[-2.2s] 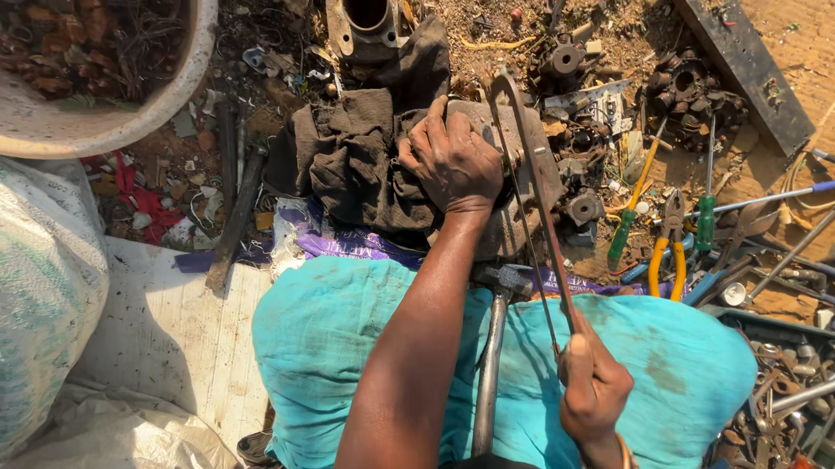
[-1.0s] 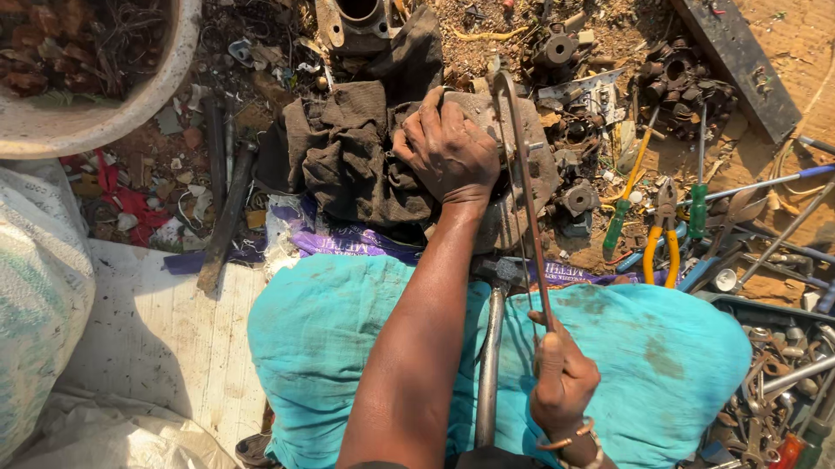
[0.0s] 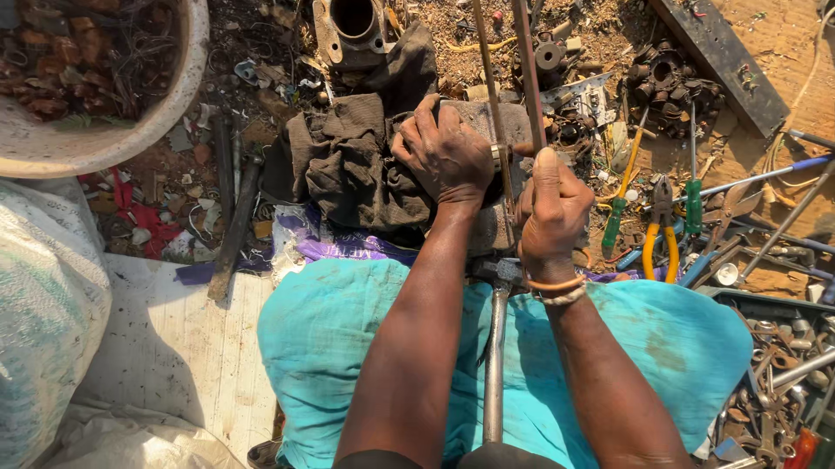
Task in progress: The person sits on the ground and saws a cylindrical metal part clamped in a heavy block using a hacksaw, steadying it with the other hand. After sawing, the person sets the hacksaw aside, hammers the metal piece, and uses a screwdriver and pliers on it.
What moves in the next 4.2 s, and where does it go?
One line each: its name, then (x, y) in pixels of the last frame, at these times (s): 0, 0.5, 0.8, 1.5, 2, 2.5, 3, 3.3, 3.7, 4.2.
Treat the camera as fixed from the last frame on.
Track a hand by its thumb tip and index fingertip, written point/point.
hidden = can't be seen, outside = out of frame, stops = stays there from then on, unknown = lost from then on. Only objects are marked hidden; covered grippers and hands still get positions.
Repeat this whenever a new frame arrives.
rusty hacksaw: (524, 52) (599, 209) (598, 217) (575, 217) (524, 210) (507, 202) (506, 179) (522, 169) (533, 184) (526, 169)
cylindrical metal rotor with shaft: (488, 155) (474, 154) (469, 164) (461, 183) (462, 181) (465, 176) (472, 166) (475, 164) (474, 168) (474, 159)
left hand: (455, 122)/(456, 115) (457, 116)/(450, 104) (459, 186)/(458, 150) (457, 203)/(446, 181) (437, 136)/(424, 127) (431, 140)/(420, 126) (440, 137)/(430, 122) (441, 139)/(436, 117) (455, 152)/(446, 151) (457, 145)/(446, 134)
right hand: (553, 191)/(520, 192) (648, 301)/(591, 281) (645, 303)/(589, 286) (628, 329)/(570, 303) (581, 314)/(548, 316) (571, 305)/(550, 307) (566, 287)/(560, 260) (578, 282)/(568, 257) (584, 296)/(569, 268) (576, 287)/(565, 262)

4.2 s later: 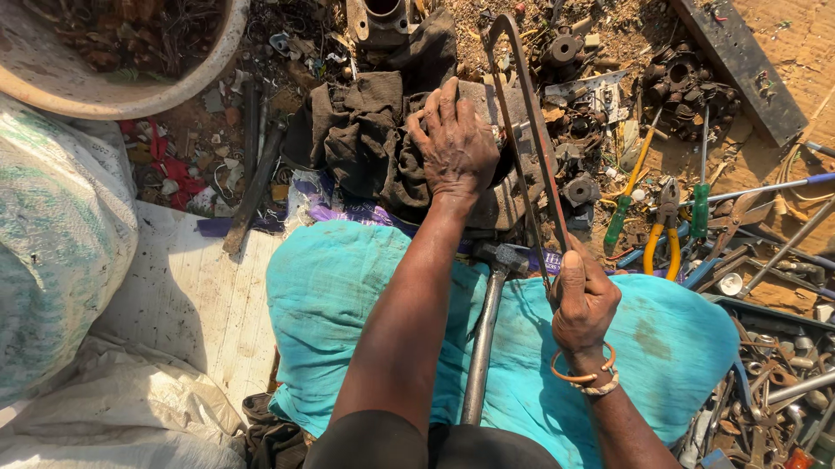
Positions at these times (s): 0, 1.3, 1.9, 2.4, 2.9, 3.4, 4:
rusty hacksaw: (539, 146) (539, 156) (536, 172) (542, 95) (546, 154) (532, 150) (484, 59)
cylindrical metal rotor with shaft: (491, 135) (488, 151) (491, 152) (493, 142) (494, 144) (492, 142) (495, 136)
left hand: (475, 120)/(465, 109) (453, 120)/(454, 106) (454, 121)/(459, 114) (461, 119)/(464, 110) (462, 118)/(465, 110) (464, 113)/(465, 107) (464, 107)/(454, 102)
right hand: (575, 263)/(568, 241) (581, 267)/(557, 249) (580, 276)/(559, 252) (593, 224)/(558, 214) (597, 266)/(570, 252) (581, 256)/(564, 270) (541, 166)/(542, 211)

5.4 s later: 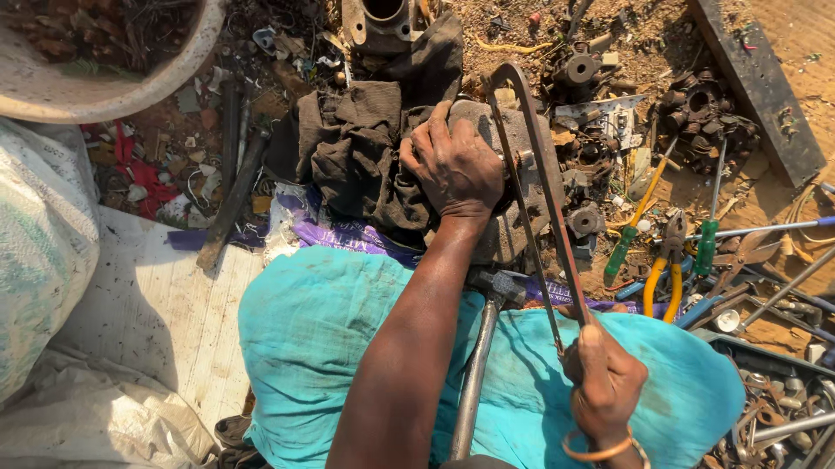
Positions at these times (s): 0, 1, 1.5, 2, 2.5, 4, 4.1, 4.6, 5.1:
rusty hacksaw: (545, 195) (525, 116) (543, 174) (541, 186) (538, 73) (537, 117) (543, 129) (567, 139) (542, 190)
cylindrical metal rotor with shaft: (500, 162) (496, 155) (503, 164) (498, 163) (504, 165) (504, 146) (503, 154) (488, 167) (484, 184)
left hand: (468, 133)/(467, 134) (472, 123)/(464, 113) (476, 131)/(476, 127) (479, 131)/(477, 128) (478, 134)/(476, 125) (479, 109)/(473, 106) (477, 125)/(475, 114) (478, 188)/(483, 149) (476, 203)/(473, 164)
right hand: (578, 283)/(550, 276) (552, 256)/(541, 280) (569, 295)/(538, 291) (565, 296)/(533, 282) (558, 207)/(543, 252) (547, 254)/(526, 238) (552, 258)/(524, 244) (581, 288)/(550, 268) (576, 316)/(545, 313)

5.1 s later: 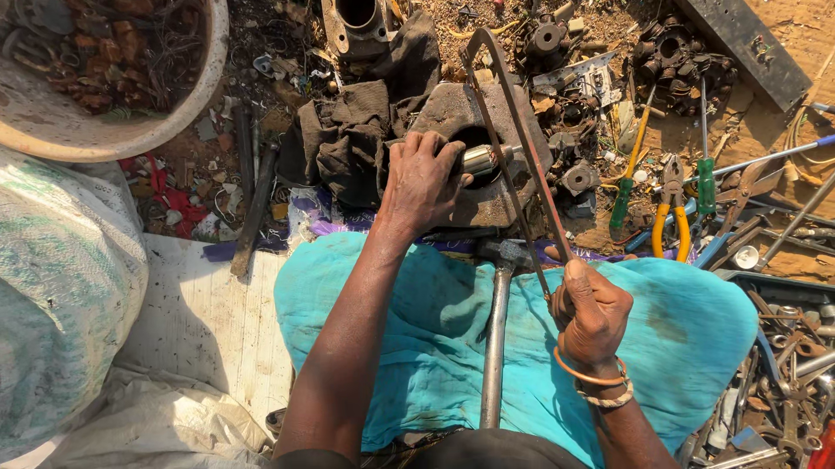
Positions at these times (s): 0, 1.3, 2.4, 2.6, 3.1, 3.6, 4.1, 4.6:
rusty hacksaw: (527, 154) (517, 133) (525, 142) (520, 142) (500, 134) (524, 166) (531, 160) (532, 174)
cylindrical metal rotor with shaft: (475, 160) (478, 134) (476, 150) (471, 152) (473, 148) (478, 150) stops
left hand: (470, 179)/(462, 144) (485, 148)/(468, 118) (468, 161)/(469, 116) (471, 180)/(440, 114) (469, 172)/(441, 97) (456, 159)/(449, 94) (457, 157)/(443, 89) (459, 153)/(446, 92)
right hand: (578, 264)/(551, 269) (571, 242)/(562, 217) (580, 238)/(566, 217) (577, 242)/(566, 219) (557, 238)/(546, 215) (575, 266)/(562, 242) (573, 258)/(553, 254) (569, 249)/(546, 255)

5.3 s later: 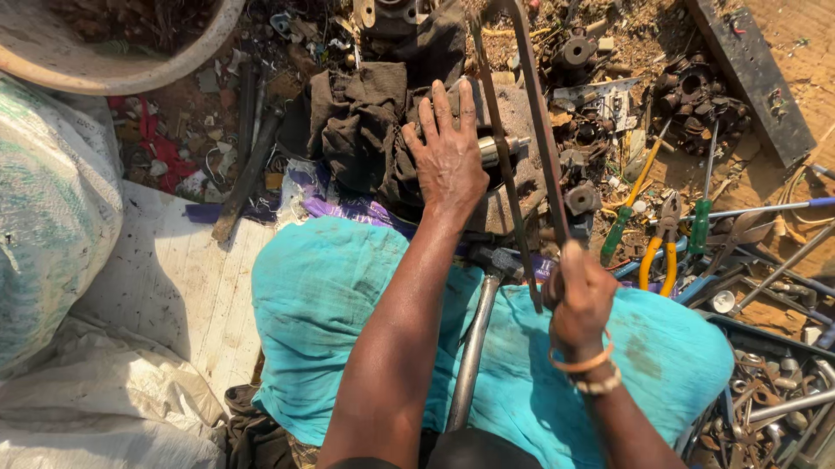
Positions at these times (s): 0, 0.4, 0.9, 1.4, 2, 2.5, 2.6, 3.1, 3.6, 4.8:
rusty hacksaw: (539, 124) (538, 98) (543, 167) (540, 169) (532, 59) (522, 88) (551, 161) (544, 142) (517, 49) (541, 99)
left hand: (460, 154)/(462, 84) (461, 153)/(459, 84) (465, 152)/(450, 85) (468, 147)/(447, 83) (467, 144)/(450, 78) (472, 148)/(450, 74) (471, 150)/(451, 78) (473, 143)/(455, 81) (471, 153)/(451, 85) (471, 140)/(453, 80)
right hand: (577, 240)/(561, 275) (571, 222)/(548, 240) (579, 260)/(554, 283) (583, 271)/(555, 272) (576, 176)/(541, 188) (559, 207)/(533, 231) (586, 250)/(554, 245) (590, 244)/(560, 251) (566, 168)/(534, 184) (586, 220)/(549, 228)

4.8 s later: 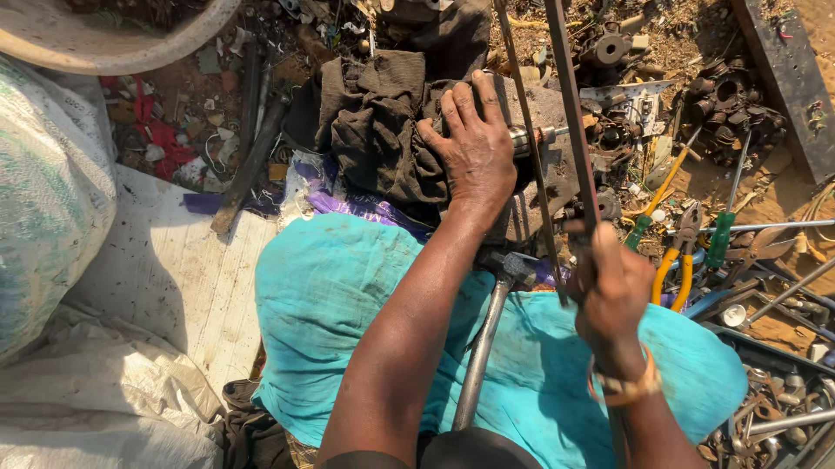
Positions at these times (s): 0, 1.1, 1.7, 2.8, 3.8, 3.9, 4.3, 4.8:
rusty hacksaw: (570, 102) (546, 132) (542, 120) (550, 142) (574, 92) (555, 112) (534, 100) (552, 50)
cylindrical metal rotor with shaft: (517, 141) (497, 138) (484, 136) (515, 135) (511, 127) (504, 144) (502, 142) (507, 135)
left hand: (488, 137)/(474, 73) (470, 143)/(465, 71) (467, 145)/(453, 74) (488, 144)/(476, 71) (490, 151)/(491, 64) (477, 166)/(487, 82) (487, 163)/(483, 71) (496, 161)/(486, 79)
right hand: (610, 234)/(568, 238) (552, 270)/(571, 227) (574, 270)/(548, 232) (576, 270)/(547, 259) (600, 230)/(564, 243) (583, 240)/(549, 242) (564, 246)/(558, 222) (588, 201)/(568, 231)

